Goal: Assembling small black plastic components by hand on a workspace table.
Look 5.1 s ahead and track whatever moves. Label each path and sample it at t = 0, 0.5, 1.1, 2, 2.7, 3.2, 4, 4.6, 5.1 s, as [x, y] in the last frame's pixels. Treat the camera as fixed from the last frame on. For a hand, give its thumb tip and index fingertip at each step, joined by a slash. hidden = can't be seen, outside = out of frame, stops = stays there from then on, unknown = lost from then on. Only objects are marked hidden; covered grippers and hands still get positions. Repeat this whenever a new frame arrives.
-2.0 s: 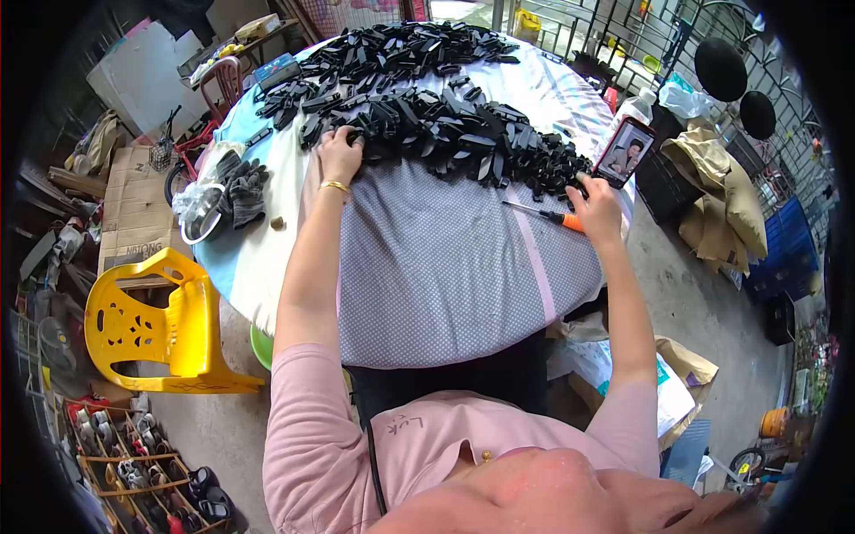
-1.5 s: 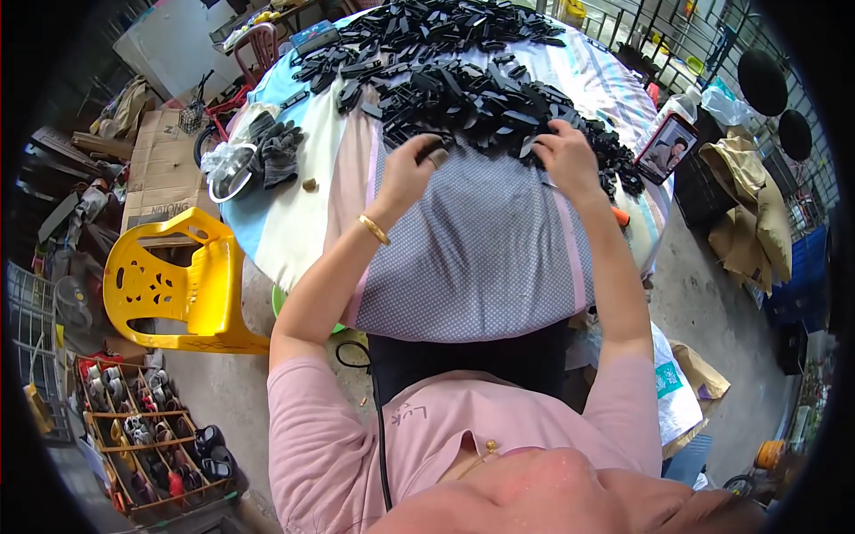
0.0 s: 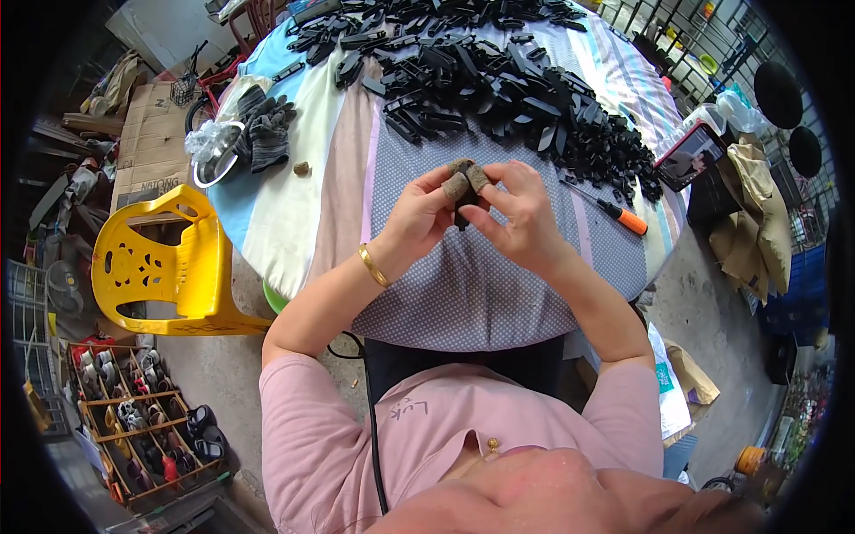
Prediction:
black plastic clip: [465, 202] [500, 207] [501, 224] [501, 224] [501, 224] [501, 224] [501, 224] [499, 214] [493, 230]
black plastic clip: [442, 125] [448, 123] [480, 177] [476, 174] [501, 191] [489, 199] [486, 201] [517, 199] [505, 231]
left hand: [457, 176]/[470, 162] [439, 130]/[436, 109] [473, 171]/[476, 161] [464, 165]/[478, 164] [480, 184]/[486, 156] [479, 178]/[490, 161] [471, 180]/[481, 164] [482, 192]/[486, 171] [479, 200]/[487, 182]
right hand: [471, 208]/[480, 187] [481, 213]/[490, 193] [552, 164]/[559, 161] [502, 181]/[502, 169] [513, 172]/[510, 159] [502, 187]/[505, 176] [486, 213]/[492, 198] [512, 202]/[519, 184] [542, 185]/[546, 177]

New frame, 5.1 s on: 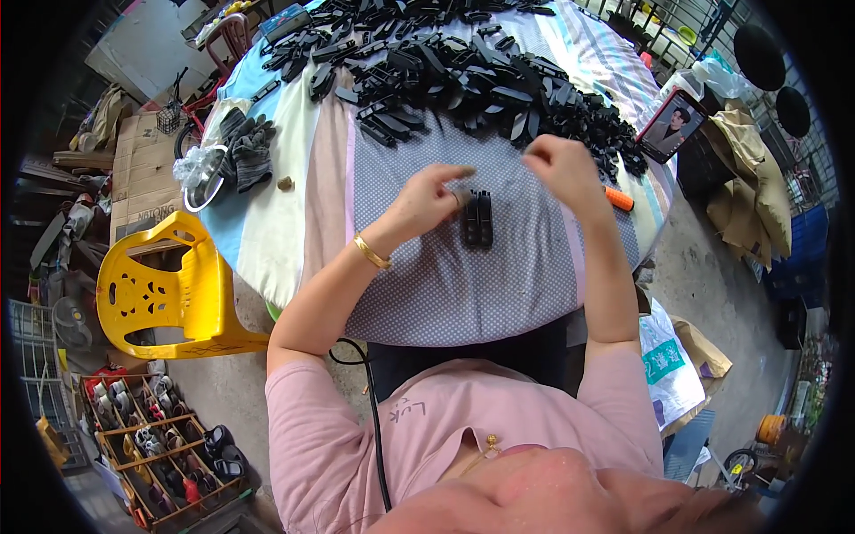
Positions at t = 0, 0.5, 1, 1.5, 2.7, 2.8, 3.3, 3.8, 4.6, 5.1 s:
black plastic clip: hidden [403, 123] [460, 173] [448, 172] [460, 166] [474, 160] [497, 210] [494, 217] [491, 235] [491, 235]
black plastic clip: hidden hidden [376, 134] [376, 134] [376, 134] [376, 134] [385, 131] [455, 219] [449, 193] [453, 182]
small black plastic insert: hidden hidden [481, 149] [466, 160] hidden hidden hidden hidden hidden hidden
left hand: [458, 194]/[466, 175] [399, 145]/[400, 132] [445, 147]/[452, 149] [437, 154]/[458, 152] [465, 168]/[475, 146] [461, 160]/[471, 137] [385, 143]/[394, 128] [463, 201]/[463, 196] [454, 180]/[459, 177] [442, 158]/[463, 157]
right hand: [520, 172]/[524, 164] [537, 152]/[544, 147] [488, 158]/[488, 143] [478, 167]/[476, 154] [474, 174]/[477, 153] [483, 171]/[486, 145] [500, 217]/[500, 184] [500, 217]/[485, 179] [516, 188]/[509, 168] [552, 162]/[553, 153]

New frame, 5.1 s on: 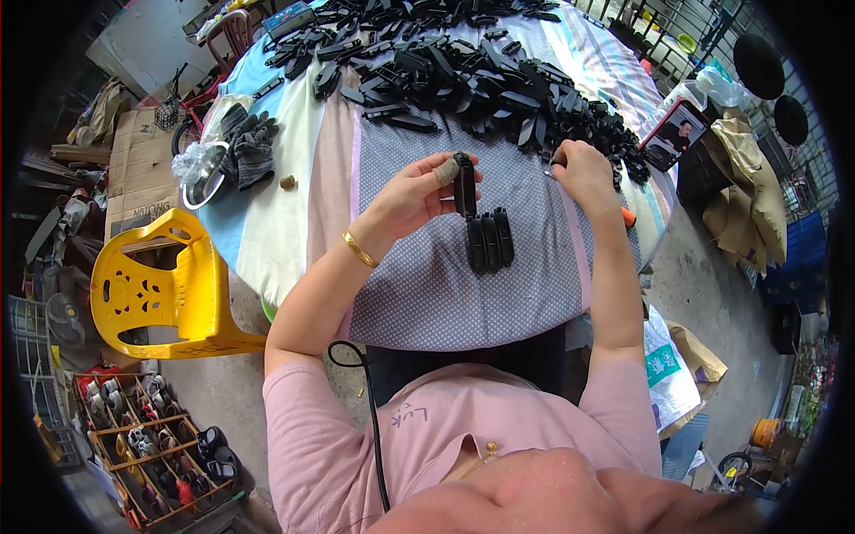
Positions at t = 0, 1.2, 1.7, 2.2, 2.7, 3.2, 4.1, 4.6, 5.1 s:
black plastic clip: [464, 186] [458, 181] [468, 186] [472, 189] [473, 192] [464, 186] [454, 244] [458, 243] [460, 243]
small black plastic insert: hidden hidden [546, 152] [507, 161] [480, 166] hidden hidden hidden hidden
small black plastic insert: hidden hidden hidden hidden hidden hidden [553, 162] [526, 155] [508, 149]
left hand: [452, 161]/[472, 161] [448, 160]/[467, 154] [460, 171]/[472, 155] [464, 175]/[476, 158] [467, 179]/[474, 160] [455, 167]/[467, 149] [446, 243]/[450, 205] [452, 227]/[449, 199] [417, 131]/[423, 113]
right hand: [557, 168]/[557, 158] [564, 168]/[566, 161] [554, 162]/[555, 162] [518, 172]/[521, 165] [492, 179]/[491, 168] [478, 186]/[480, 177] [561, 170]/[560, 161] [534, 160]/[530, 150] [516, 154]/[518, 145]

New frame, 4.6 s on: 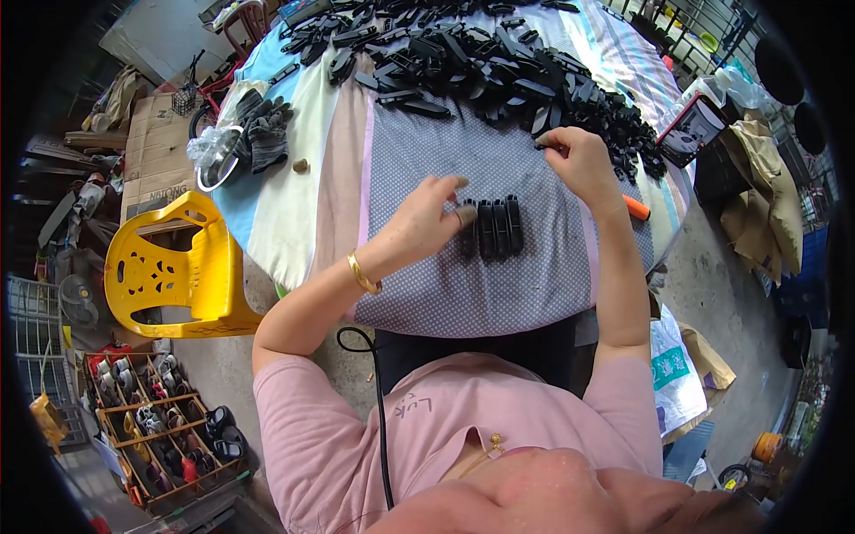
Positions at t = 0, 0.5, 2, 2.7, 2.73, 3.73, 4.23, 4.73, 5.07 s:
black plastic clip: [426, 108] [435, 111] [546, 160] [527, 230] stops
black plastic clip: hidden hidden hidden [430, 115] [433, 117] [484, 159] [505, 172] [507, 178] [493, 154]
small black plastic insert: [540, 144] [520, 137] hidden hidden hidden hidden hidden hidden hidden
small black plastic insert: hidden hidden hidden [571, 159] [571, 159] [504, 139] stops
left hand: [461, 214]/[460, 186] [430, 117]/[437, 100] [441, 121]/[439, 95] [418, 124]/[412, 114] [426, 126]/[421, 117] [485, 160]/[488, 134] [492, 185]/[501, 157] [492, 188]/[509, 161] [485, 173]/[496, 144]
right hand: [548, 150]/[544, 138] [528, 142]/[530, 133] [542, 179]/[546, 143] [568, 181]/[569, 166] [578, 171]/[580, 158] [508, 147]/[503, 137] [503, 167]/[501, 159] [511, 173]/[506, 159] [503, 159]/[501, 157]

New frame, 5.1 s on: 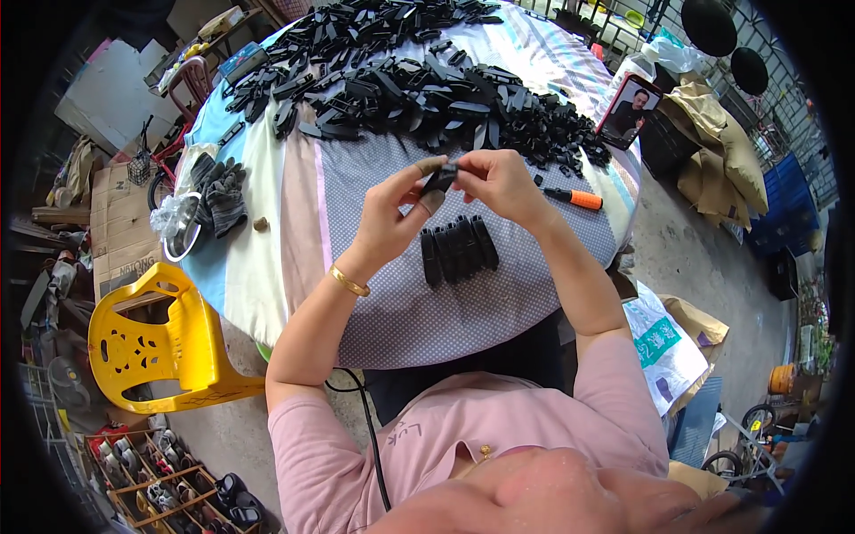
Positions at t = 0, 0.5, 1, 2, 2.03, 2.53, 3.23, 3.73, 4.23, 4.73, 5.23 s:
black plastic clip: [438, 182] [433, 185] [429, 188] [498, 238] stops
black plastic clip: hidden hidden hidden [336, 126] [338, 126] [384, 169] [412, 202] [416, 188] [514, 233] [515, 238] [511, 241]
black plastic clip: hidden hidden hidden hidden hidden hidden hidden hidden [331, 121] [386, 165] [412, 184]
left hand: [436, 201]/[441, 170] [425, 182]/[436, 160] [428, 185]/[431, 157] [339, 137]/[343, 119] [339, 139]/[343, 122] [378, 150]/[391, 154] [416, 189]/[429, 169] [418, 185]/[426, 163] [341, 139]/[343, 128] [374, 148]/[390, 148] [395, 171]/[418, 158]
right hand: [451, 183]/[448, 181] [455, 170]/[462, 165] [446, 183]/[447, 172] [495, 235]/[496, 213] [495, 235]/[496, 214] [537, 180]/[539, 171] [438, 174]/[438, 164] [435, 202]/[436, 179] [513, 231]/[509, 208] [518, 221]/[512, 211] [540, 162]/[545, 156]

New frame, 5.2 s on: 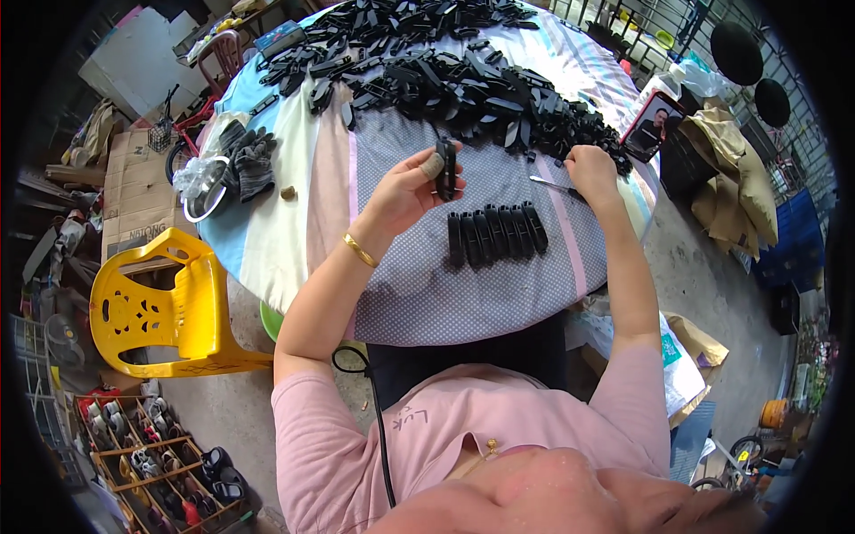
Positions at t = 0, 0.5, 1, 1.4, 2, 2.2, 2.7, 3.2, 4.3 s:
black plastic clip: [445, 170] [438, 168] [460, 178] [455, 181] [545, 181] [546, 214] [545, 223] [545, 223] hidden
black plastic clip: [349, 116] [349, 116] [349, 116] [349, 116] [349, 116] [343, 111] [359, 119] [421, 151] [422, 168]
small black plastic insert: hidden hidden hidden hidden hidden hidden hidden [539, 144] [464, 147]
left hand: [431, 155]/[453, 146] [424, 148]/[441, 144] [447, 172]/[463, 156] [450, 171]/[460, 152] [406, 131]/[394, 113] [351, 114]/[337, 104] [350, 132]/[346, 123] [408, 156]/[416, 146] [413, 153]/[417, 147]
right hand: [565, 165]/[570, 160] [485, 152]/[476, 140] [476, 159]/[476, 148] [467, 179]/[466, 167] [546, 192]/[543, 166] [549, 218]/[547, 198] [569, 158]/[564, 150] [545, 156]/[543, 146] [470, 157]/[470, 143]

